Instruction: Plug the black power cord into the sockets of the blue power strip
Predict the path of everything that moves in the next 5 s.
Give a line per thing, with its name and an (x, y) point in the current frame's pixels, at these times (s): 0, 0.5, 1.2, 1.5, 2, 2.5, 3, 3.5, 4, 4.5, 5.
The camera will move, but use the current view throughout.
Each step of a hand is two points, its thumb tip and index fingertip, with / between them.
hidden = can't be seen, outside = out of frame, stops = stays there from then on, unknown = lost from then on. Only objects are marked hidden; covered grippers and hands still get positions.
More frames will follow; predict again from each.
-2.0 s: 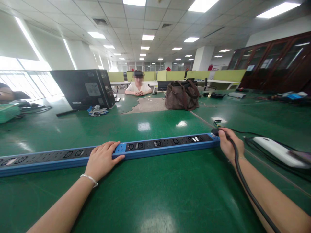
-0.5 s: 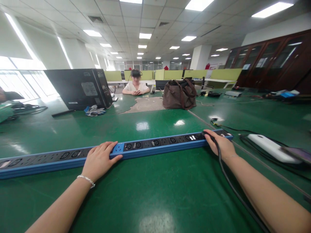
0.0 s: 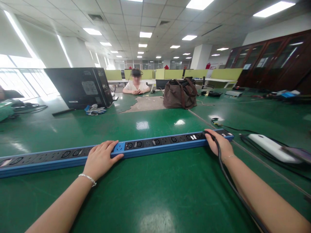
black power cord with plug: (205, 134) (206, 134) (205, 134) (205, 134) (212, 127) (189, 134) (184, 135) stops
right hand: (206, 135)/(204, 131) (206, 135)/(206, 129) (207, 135)/(208, 135) (207, 134)/(209, 134) (217, 126)/(216, 126) (193, 132)/(190, 130) (185, 135)/(183, 132) (183, 137)/(181, 133) (183, 138)/(181, 134) stops

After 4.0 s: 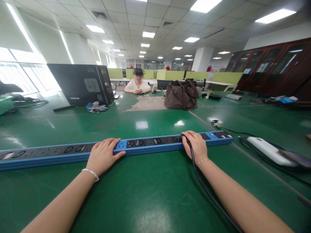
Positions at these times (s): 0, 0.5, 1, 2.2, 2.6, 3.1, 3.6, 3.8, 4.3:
black power cord with plug: (184, 137) (184, 137) (184, 137) (183, 135) (159, 136) (151, 137) stops
right hand: (184, 138)/(182, 134) (184, 139)/(182, 134) (184, 140)/(182, 134) (185, 137)/(184, 131) (160, 138)/(160, 133) (151, 139)/(152, 134) stops

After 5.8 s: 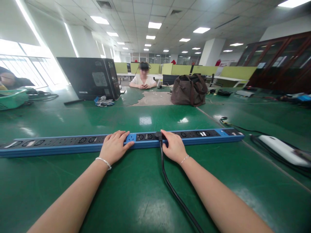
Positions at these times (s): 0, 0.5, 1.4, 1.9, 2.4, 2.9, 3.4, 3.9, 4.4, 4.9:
black power cord with plug: (159, 136) (162, 135) (163, 133) (163, 134) (163, 134) (163, 133) (147, 123) (128, 135) (130, 135) (131, 134)
left hand: (132, 141)/(129, 133) (163, 135)/(157, 135) (163, 134)/(158, 134) (163, 134)/(157, 134) (161, 132)/(156, 134) (161, 132)/(157, 132) (146, 121)/(143, 123) (129, 132)/(125, 135) (131, 133)/(128, 135) (133, 134)/(130, 135)
right hand: (166, 143)/(162, 131) (168, 137)/(164, 133) stops

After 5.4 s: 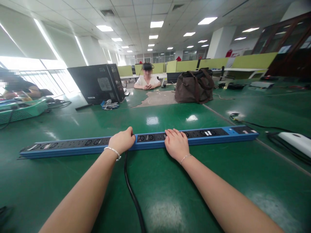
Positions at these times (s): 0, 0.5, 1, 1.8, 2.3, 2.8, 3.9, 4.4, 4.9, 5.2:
black power cord with plug: (133, 137) (132, 136) (133, 137) (132, 137) (108, 125) (98, 134) (104, 140) stops
left hand: (134, 136)/(132, 136) (134, 136)/(131, 137) (134, 136)/(132, 137) (134, 136)/(131, 137) (105, 122)/(103, 124) (99, 132)/(94, 135) (105, 138)/(100, 139) (106, 138)/(101, 138) (106, 138)/(102, 140) (107, 136)/(103, 140)
right hand: (167, 137)/(165, 131) (168, 137)/(165, 131) (160, 141)/(159, 133) unknown

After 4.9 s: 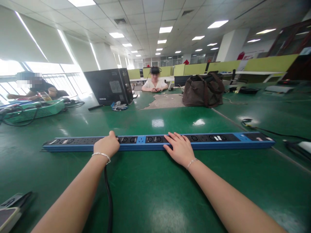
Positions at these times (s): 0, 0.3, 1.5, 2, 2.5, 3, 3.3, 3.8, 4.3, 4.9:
black power cord with plug: (117, 138) (116, 138) (116, 138) (115, 138) (111, 137) (98, 130) (85, 132) (76, 135) (73, 139) (75, 139)
left hand: (117, 137)/(113, 139) (117, 135)/(113, 139) (120, 137)/(116, 139) (118, 136)/(113, 141) (114, 131)/(111, 139) (99, 126)/(100, 132) (89, 130)/(81, 135) (78, 132)/(72, 139) (76, 135)/(68, 141) (81, 137)/(73, 140)

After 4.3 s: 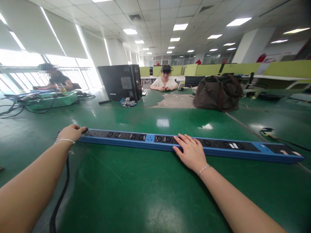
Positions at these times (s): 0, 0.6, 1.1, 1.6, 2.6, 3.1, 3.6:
black power cord with plug: (85, 131) (86, 131) (87, 132) (86, 131) (87, 132) (88, 127) (88, 123)

